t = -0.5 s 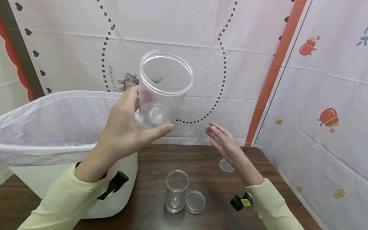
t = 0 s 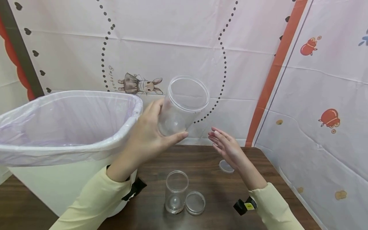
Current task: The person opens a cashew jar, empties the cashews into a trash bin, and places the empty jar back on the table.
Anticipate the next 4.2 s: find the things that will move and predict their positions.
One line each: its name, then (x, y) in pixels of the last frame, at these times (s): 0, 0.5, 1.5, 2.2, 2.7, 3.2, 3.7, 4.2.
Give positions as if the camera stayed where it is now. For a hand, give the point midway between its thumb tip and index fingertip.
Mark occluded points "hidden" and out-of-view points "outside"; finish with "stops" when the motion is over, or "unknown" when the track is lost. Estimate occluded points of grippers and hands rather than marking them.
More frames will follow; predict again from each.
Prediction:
clear plastic jar: (182, 107) (186, 117) (188, 128) (188, 132) (194, 138) (199, 146) (204, 152) (207, 157)
left hand: (177, 118) (179, 125) (180, 132) (182, 139) (189, 145) (195, 152) (200, 158) (200, 163)
right hand: (212, 131) (213, 133) (221, 139) (226, 143) (232, 145) (233, 149) (233, 151) (232, 153)

